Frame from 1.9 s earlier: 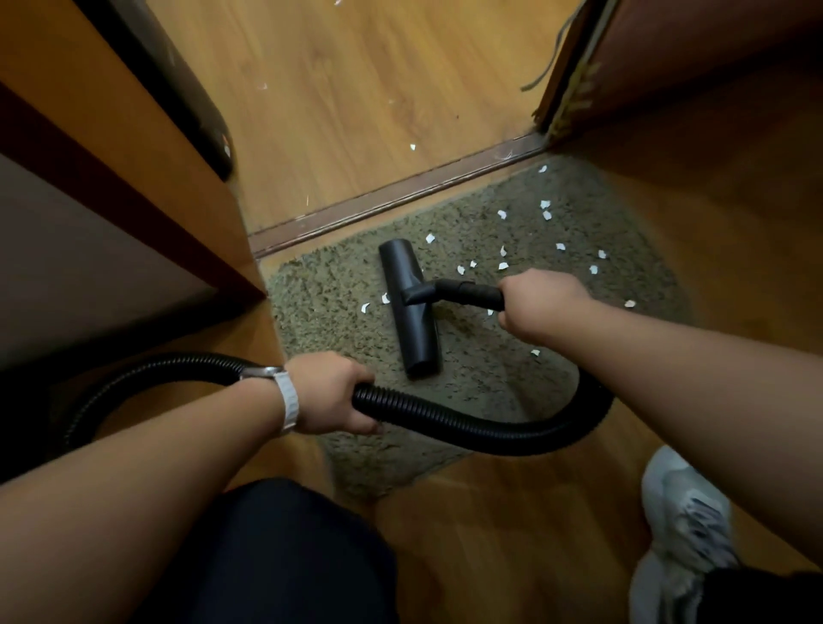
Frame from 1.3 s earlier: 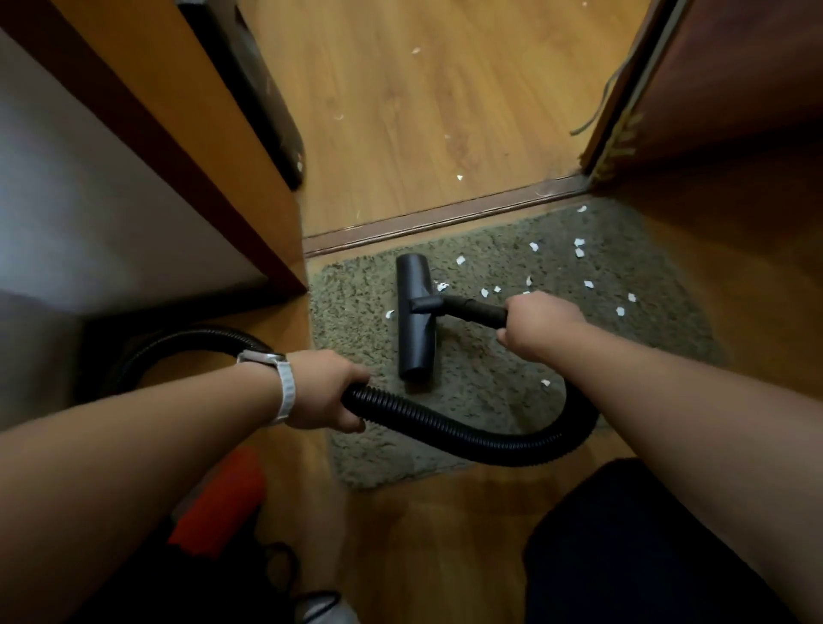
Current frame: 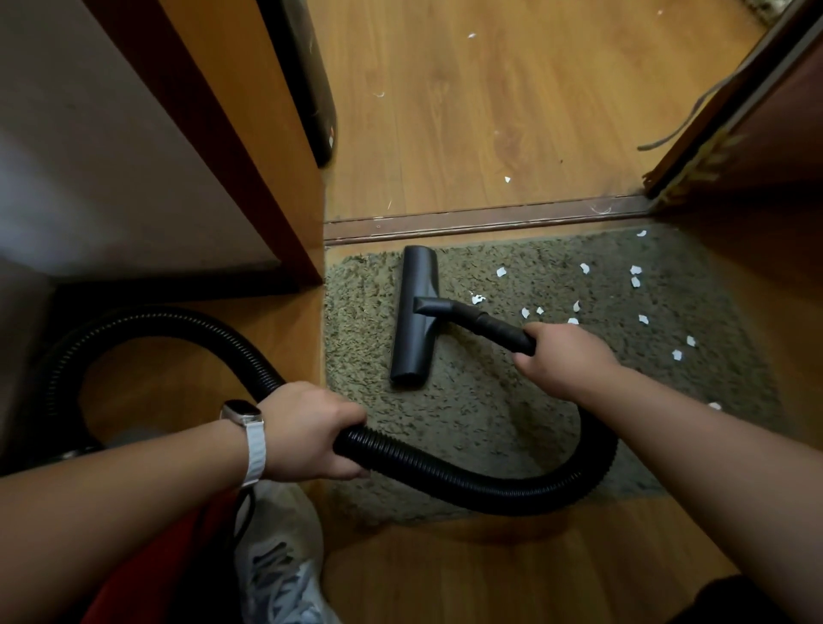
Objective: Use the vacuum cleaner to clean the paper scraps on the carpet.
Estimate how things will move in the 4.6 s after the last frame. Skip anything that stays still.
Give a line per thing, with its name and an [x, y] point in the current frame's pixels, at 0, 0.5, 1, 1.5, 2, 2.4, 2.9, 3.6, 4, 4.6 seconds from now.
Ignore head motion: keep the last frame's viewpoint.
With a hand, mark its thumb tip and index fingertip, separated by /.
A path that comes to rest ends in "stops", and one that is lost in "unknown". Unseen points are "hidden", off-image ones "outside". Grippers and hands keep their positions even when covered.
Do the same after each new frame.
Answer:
black vacuum hose with floor nozzle: [428, 306] [436, 301] [448, 305] [522, 297] [491, 309] [517, 289] [542, 288] [567, 302] [567, 321] [609, 376]
left hand: [373, 467]/[353, 433] [370, 451]/[348, 413] [385, 443]/[365, 403] [411, 440]/[385, 398] [397, 448]/[373, 402] [403, 440]/[373, 402] [414, 429]/[386, 395] [455, 452]/[420, 399] [488, 443]/[454, 395] [531, 502]/[496, 457]
right hand: [518, 350]/[525, 349] [532, 347]/[537, 344] [554, 360]/[560, 344] [615, 367]/[624, 356] [583, 363]/[594, 362] [591, 348]/[600, 349] [618, 353]/[623, 354] [652, 373]/[657, 373] [672, 389]/[666, 377] [735, 471]/[725, 448]

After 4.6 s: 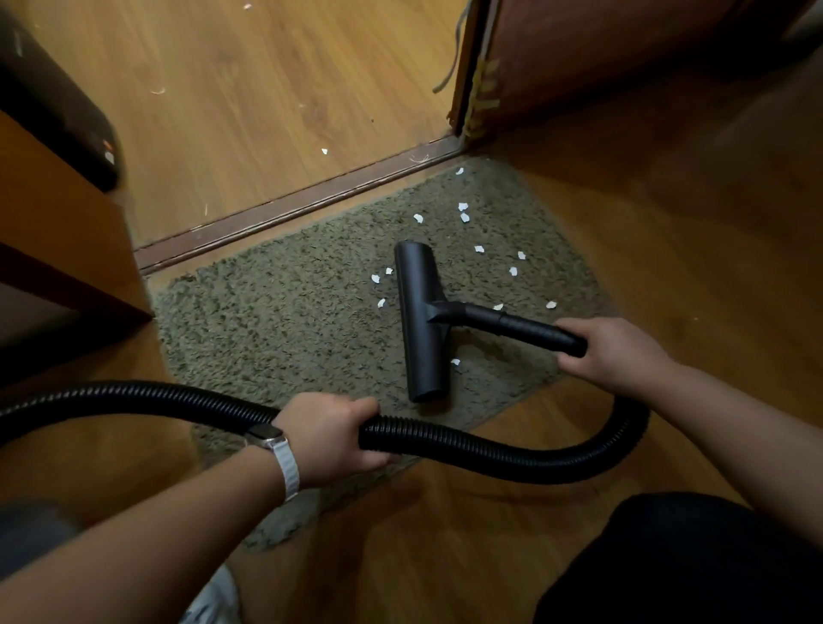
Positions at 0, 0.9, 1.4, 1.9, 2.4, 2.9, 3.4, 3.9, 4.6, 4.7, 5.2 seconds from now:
black vacuum hose with floor nozzle: [438, 313] [463, 319] [448, 330] [459, 310] [466, 342] [470, 304] [419, 284] [378, 275] [384, 249] [378, 254] [410, 310]
left hand: [395, 454]/[361, 426] [414, 451]/[377, 422] [414, 452]/[379, 420] [414, 440]/[377, 411] [415, 455]/[383, 420] [410, 448]/[377, 417] [389, 436]/[355, 415] [362, 408]/[335, 386] [347, 375]/[313, 355] [345, 377]/[315, 355] [367, 407]/[345, 381]
right hand: [558, 354]/[549, 338] [570, 386]/[562, 368] [556, 380]/[549, 355] [561, 361]/[556, 340] [575, 400]/[567, 370] [569, 362]/[569, 342] [521, 322]/[522, 307] [479, 305]/[483, 290] [483, 281]/[490, 273] [480, 281]/[485, 273] [524, 349]/[514, 316]

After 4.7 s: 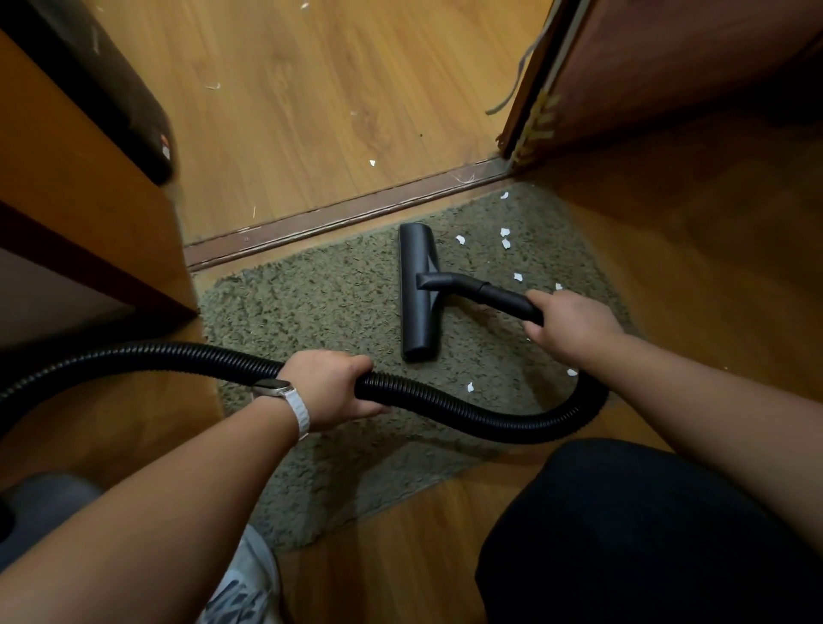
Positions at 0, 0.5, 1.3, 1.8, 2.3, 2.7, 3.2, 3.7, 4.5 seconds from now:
black vacuum hose with floor nozzle: [430, 282] [454, 338] [491, 371] [620, 373] [587, 345] [593, 319] [609, 310] [527, 290] [553, 318]
left hand: [390, 401]/[359, 374] [407, 431]/[385, 401] [447, 468]/[422, 429] [490, 476]/[455, 441] [477, 471]/[449, 427] [474, 456]/[444, 422] [478, 449]/[446, 418] [463, 431]/[433, 402] [466, 443]/[437, 411]
right hand: [525, 317]/[531, 309] [562, 389]/[554, 355] [599, 437]/[597, 397] [700, 472]/[707, 446] [661, 439]/[667, 417] [656, 409]/[656, 390] [671, 389]/[673, 379] [611, 349]/[612, 340] [636, 396]/[633, 378]

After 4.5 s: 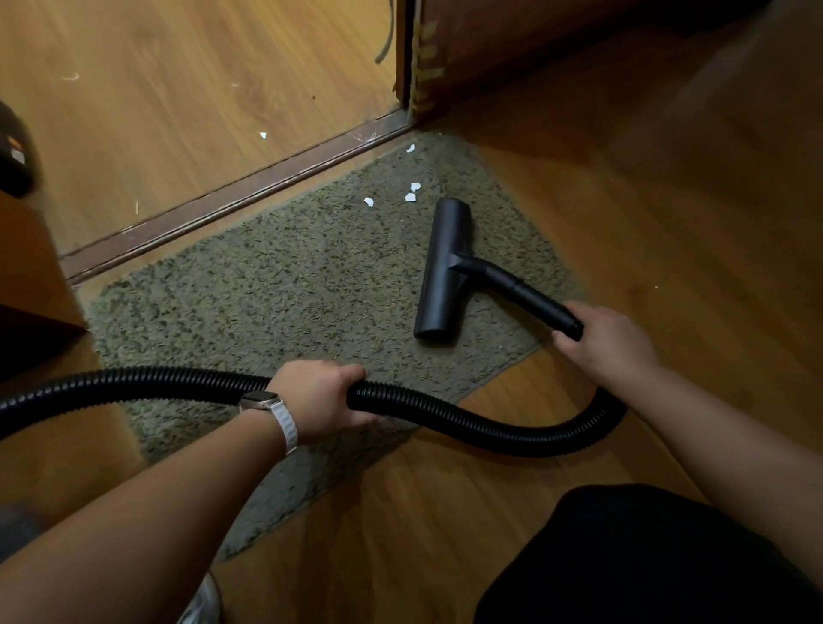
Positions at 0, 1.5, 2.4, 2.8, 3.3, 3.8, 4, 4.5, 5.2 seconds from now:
black vacuum hose with floor nozzle: [459, 262] [406, 186] [417, 183] [440, 163] [415, 139] [422, 169] [399, 206] [424, 190] [337, 283]
left hand: [384, 410]/[353, 383] [325, 344]/[292, 324] [314, 336]/[282, 320] [307, 332]/[273, 316] [297, 343]/[264, 330] [305, 346]/[270, 339] [307, 360]/[277, 350] [316, 369]/[290, 349] [304, 432]/[283, 413]
right hand: [557, 328]/[554, 311] [491, 240]/[493, 230] [495, 247]/[502, 234] [495, 233]/[512, 236] [458, 202]/[474, 208] [483, 237]/[494, 239] [480, 269]/[482, 258] [499, 257]/[503, 251] [442, 310]/[439, 294]

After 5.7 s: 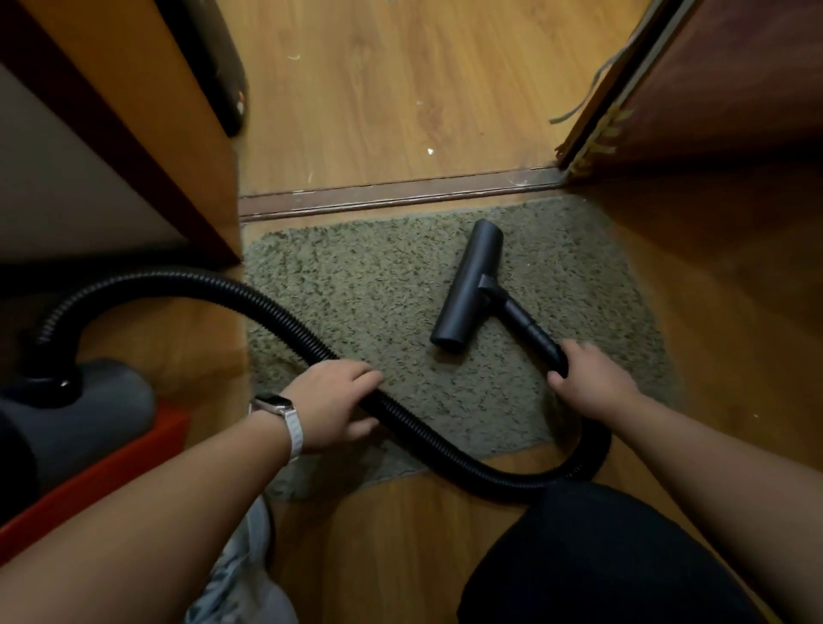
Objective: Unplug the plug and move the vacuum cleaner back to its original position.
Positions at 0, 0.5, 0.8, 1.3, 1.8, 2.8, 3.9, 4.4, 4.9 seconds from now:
black vacuum hose with floor nozzle: [486, 286] [356, 392] stops
left hand: [374, 427]/[376, 385] [56, 432]/[62, 376] outside outside outside outside unknown
right hand: [548, 371]/[557, 347] [305, 361]/[287, 301] outside outside outside outside unknown

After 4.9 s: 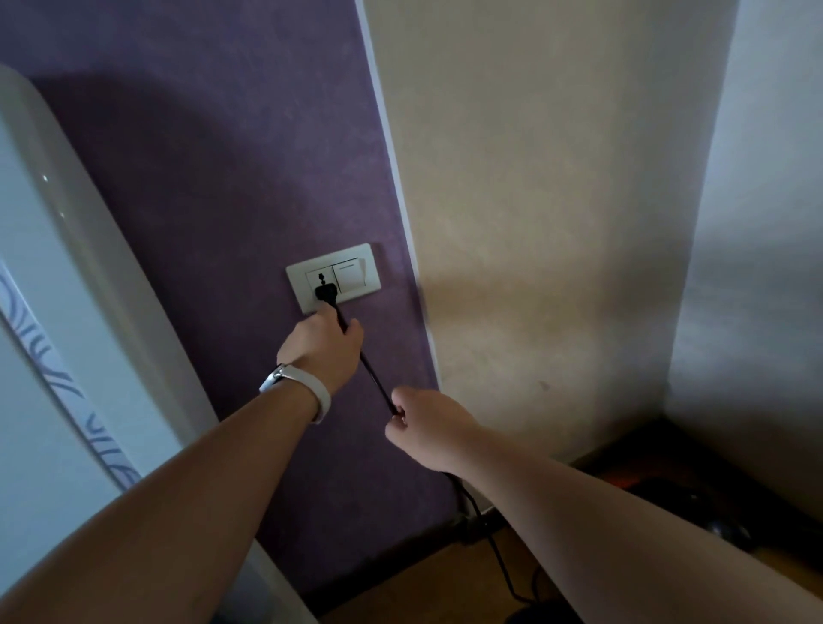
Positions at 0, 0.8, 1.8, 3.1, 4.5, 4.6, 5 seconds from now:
black power cord with plug: [369, 369] [425, 408] [550, 462] [481, 386] [599, 476] [594, 481] [661, 497]
left hand: [352, 317]/[337, 336] [390, 351]/[381, 386] [573, 470]/[565, 473] [519, 333]/[521, 358] [640, 509]/[646, 498] [633, 500]/[628, 486] [687, 515]/[662, 475]
right hand: [395, 417]/[407, 424] [508, 447]/[531, 471] [589, 459]/[611, 480] [627, 485]/[647, 522] [650, 452]/[651, 457] [674, 479]/[672, 473] [778, 556]/[782, 513]

